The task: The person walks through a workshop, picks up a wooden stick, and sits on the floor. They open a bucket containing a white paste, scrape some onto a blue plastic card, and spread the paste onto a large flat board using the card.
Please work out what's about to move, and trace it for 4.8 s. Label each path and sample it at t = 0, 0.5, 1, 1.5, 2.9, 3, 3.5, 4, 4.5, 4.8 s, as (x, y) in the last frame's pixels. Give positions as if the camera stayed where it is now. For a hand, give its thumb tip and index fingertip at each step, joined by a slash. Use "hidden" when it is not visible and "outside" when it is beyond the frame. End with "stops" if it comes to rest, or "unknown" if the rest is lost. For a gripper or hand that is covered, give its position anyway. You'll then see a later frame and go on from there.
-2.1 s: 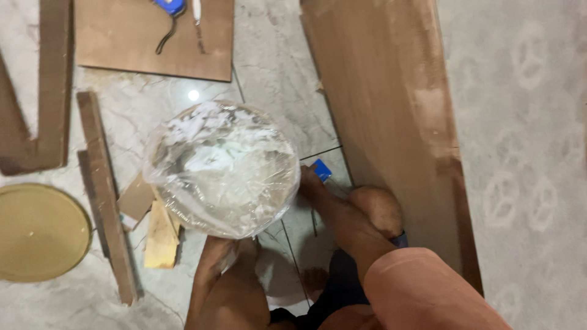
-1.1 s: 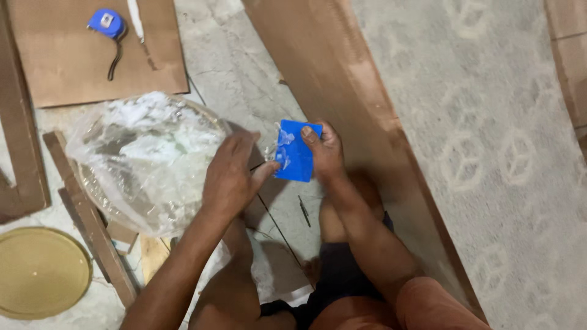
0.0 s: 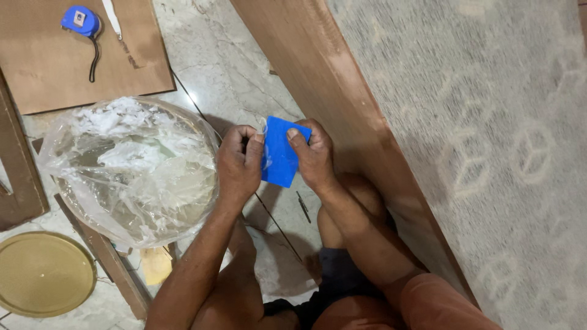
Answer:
blue plastic card: (283, 151) (284, 160) (282, 174) (278, 157) (280, 166) (282, 165) (286, 175) (300, 158) (293, 161) (294, 158)
left hand: (259, 135)/(257, 137) (271, 155)/(269, 148) (266, 171)/(265, 166) (267, 151)/(256, 154) (268, 157)/(259, 158) (271, 156)/(264, 157) (264, 155)/(258, 156) (277, 177)/(276, 171) (270, 177)/(276, 175) (264, 179)/(266, 176)
right hand: (291, 131)/(291, 135) (291, 140)/(293, 142) (287, 147)/(287, 149) (282, 142)/(287, 144) (280, 147)/(282, 149) (281, 148)/(284, 150) (286, 146)/(286, 155) (302, 132)/(301, 134) (296, 161)/(279, 154) (288, 163)/(286, 148)

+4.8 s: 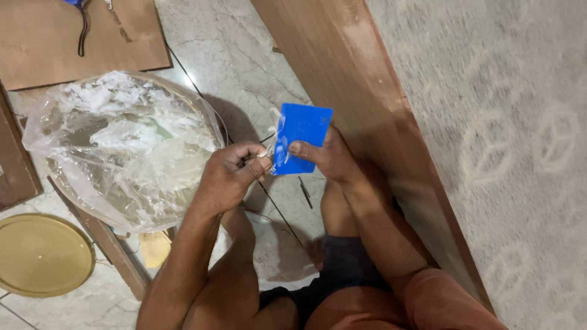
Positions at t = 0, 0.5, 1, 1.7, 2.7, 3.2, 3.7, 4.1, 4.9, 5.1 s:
left hand: (267, 160)/(269, 158) (257, 147)/(262, 150) (252, 143)/(260, 130) (271, 146)/(277, 148) (270, 136)/(277, 149) (269, 144)/(263, 139) (274, 151)/(260, 135) (272, 153)/(279, 138) (278, 168)/(271, 160) (272, 170)/(271, 163)
right hand: (292, 145)/(291, 129) (290, 144)/(288, 134) (292, 143)/(288, 125) (294, 146)/(283, 136) (309, 136)/(300, 139) (310, 131)/(301, 133) (296, 144)/(295, 135) (297, 142)/(295, 136) (295, 144)/(295, 145) (293, 144)/(290, 143)

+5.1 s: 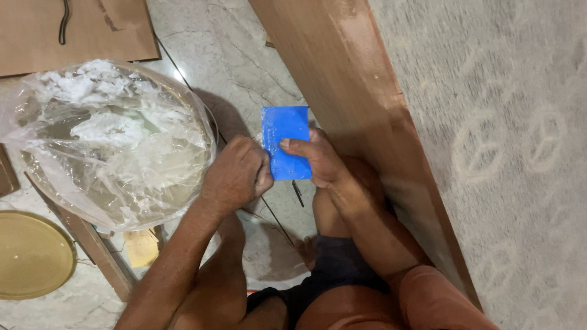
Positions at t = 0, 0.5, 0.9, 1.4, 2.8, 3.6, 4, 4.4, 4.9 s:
blue plastic card: (286, 143) (292, 131) (295, 135) (291, 129) (284, 140) (328, 92) (309, 90) (310, 87) (305, 98)
thin metal drill bit: (297, 193) (297, 193) (297, 193) (297, 193) (297, 193) (274, 181) (266, 177) (170, 209) (12, 262)
left hand: (264, 167)/(263, 160) (269, 147)/(264, 145) (272, 154)/(261, 147) (261, 150)/(256, 145) (263, 162)/(258, 159) (303, 186)/(300, 176) (268, 171)/(266, 170) (177, 231)/(162, 220) (13, 264)/outside
right hand: (285, 141)/(283, 139) (284, 134)/(286, 137) (287, 137)/(286, 138) (285, 131)/(282, 130) (284, 139)/(280, 140) (323, 100)/(323, 89) (306, 93)/(303, 83) (309, 88)/(306, 65) (300, 103)/(300, 85)

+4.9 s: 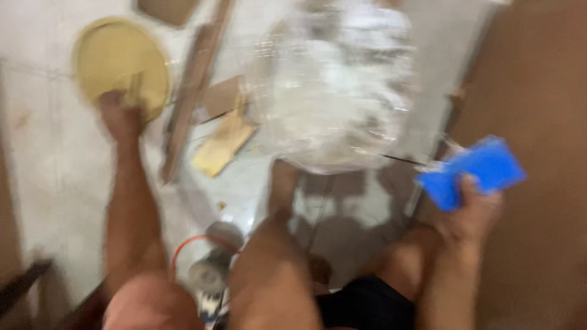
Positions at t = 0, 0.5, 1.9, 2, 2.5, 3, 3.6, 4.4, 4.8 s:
blue plastic card: (471, 174) (427, 206) (412, 219) (411, 220) (426, 203) (430, 227) (438, 227) (447, 208) (434, 200)
thin metal drill bit: (134, 87) hidden hidden hidden hidden (119, 74) stops
short dark flat strip: (139, 87) hidden (149, 103) stops
left hand: (129, 88)/(125, 76) (382, 224)/(386, 197) (387, 237)/(384, 247) (391, 240)/(381, 246) (383, 199)/(383, 207) (405, 189)/(411, 185) (416, 194)/(423, 186) (414, 197)/(424, 188) (398, 198)/(406, 188)
right hand: (465, 175)/(474, 161) (422, 207)/(416, 207) (410, 221)/(399, 212) (411, 221)/(398, 210) (420, 206)/(415, 196) (421, 217)/(430, 209) (432, 215)/(430, 210) (431, 205)/(422, 203) (427, 199)/(421, 197)

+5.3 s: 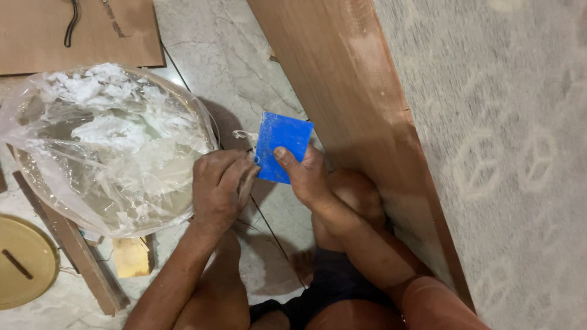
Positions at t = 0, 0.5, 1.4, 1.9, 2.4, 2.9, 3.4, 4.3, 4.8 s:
blue plastic card: (283, 148) (290, 149) (276, 144) (274, 144) (265, 151) (269, 144) (281, 143) (284, 146) (290, 154)
left hand: (255, 169)/(249, 165) (261, 160)/(256, 148) (251, 166)/(245, 156) (250, 158)/(246, 152) (243, 179)/(229, 178) (261, 171)/(244, 156) (263, 164)/(254, 166) (245, 157)/(242, 150) (253, 163)/(248, 144)
right hand: (278, 151)/(274, 146) (282, 152)/(278, 153) (272, 145)/(266, 143) (269, 146)/(269, 144) (267, 146)/(259, 147) (268, 145)/(268, 145) (277, 146)/(279, 144) (284, 148)/(278, 142) (281, 158)/(281, 153)

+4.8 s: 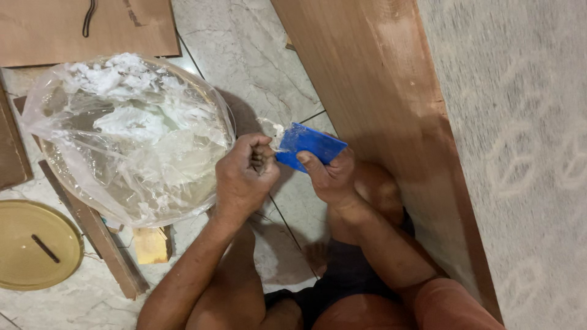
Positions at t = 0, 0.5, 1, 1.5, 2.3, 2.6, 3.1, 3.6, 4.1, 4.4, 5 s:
blue plastic card: (309, 148) (304, 138) (308, 131) (309, 136) (297, 146) (292, 143) (305, 134) (315, 156) (309, 162) (305, 169) (311, 158)
left hand: (271, 158)/(266, 138) (276, 172)/(264, 142) (265, 164)/(268, 155) (278, 176)/(281, 175) (286, 180)/(290, 182) (287, 172)/(290, 169) (308, 159)/(298, 142) (306, 167)/(300, 162) (299, 173)/(287, 175) (282, 174)/(270, 177) (296, 176)/(293, 163)
right hand: (300, 153)/(299, 147) (308, 136)/(296, 127) (315, 127)/(304, 132) (308, 138)/(304, 130) (299, 141)/(285, 128) (299, 139)/(275, 132) (307, 135)/(285, 126) (323, 149)/(305, 138) (316, 158)/(300, 144) (308, 163)/(305, 136) (311, 161)/(328, 126)

